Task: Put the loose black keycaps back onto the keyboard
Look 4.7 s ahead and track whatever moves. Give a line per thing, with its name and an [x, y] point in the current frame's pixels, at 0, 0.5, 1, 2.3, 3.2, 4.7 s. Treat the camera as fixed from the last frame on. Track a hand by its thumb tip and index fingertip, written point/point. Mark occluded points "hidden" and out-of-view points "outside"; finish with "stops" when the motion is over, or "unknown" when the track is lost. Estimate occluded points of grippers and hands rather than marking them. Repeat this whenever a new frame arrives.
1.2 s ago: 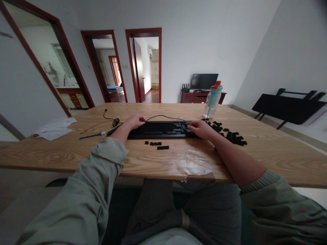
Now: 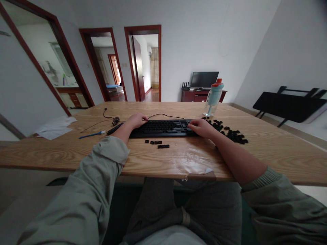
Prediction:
black keycap: [168, 146] [168, 146] [168, 146] [171, 134] [143, 120] [142, 120]
left hand: [147, 122]/[148, 122] [146, 122]/[148, 122] [147, 124]/[149, 123] [170, 136]/[171, 135] [144, 121]/[145, 121] [143, 122]/[144, 122]

